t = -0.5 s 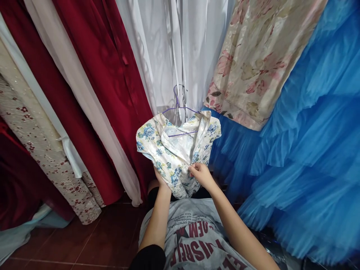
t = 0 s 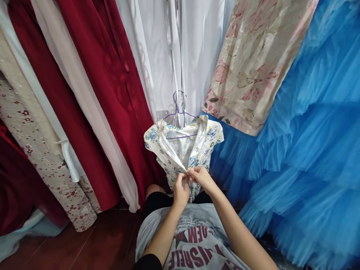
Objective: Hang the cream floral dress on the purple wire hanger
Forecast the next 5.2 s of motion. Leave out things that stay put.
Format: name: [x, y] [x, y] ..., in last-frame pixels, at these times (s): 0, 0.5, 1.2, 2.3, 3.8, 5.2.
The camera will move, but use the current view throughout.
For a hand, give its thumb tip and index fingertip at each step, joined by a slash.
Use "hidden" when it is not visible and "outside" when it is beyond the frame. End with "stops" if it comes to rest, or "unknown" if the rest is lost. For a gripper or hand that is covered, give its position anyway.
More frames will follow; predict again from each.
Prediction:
cream floral dress: [184, 156] [183, 158] [184, 154] [193, 153] [194, 158] [186, 151]
purple wire hanger: [181, 122] [181, 122] [180, 119] [173, 121] [173, 121] [170, 112]
left hand: [188, 179]/[190, 179] [188, 177]/[188, 180] [185, 159]/[184, 155] [165, 155]/[167, 157] [169, 154]/[167, 157] [162, 119]/[160, 121]
right hand: [187, 171]/[190, 177] [186, 174]/[187, 180] [184, 123]/[184, 128] [205, 147]/[205, 153] [211, 119]/[212, 120] [204, 106]/[202, 113]

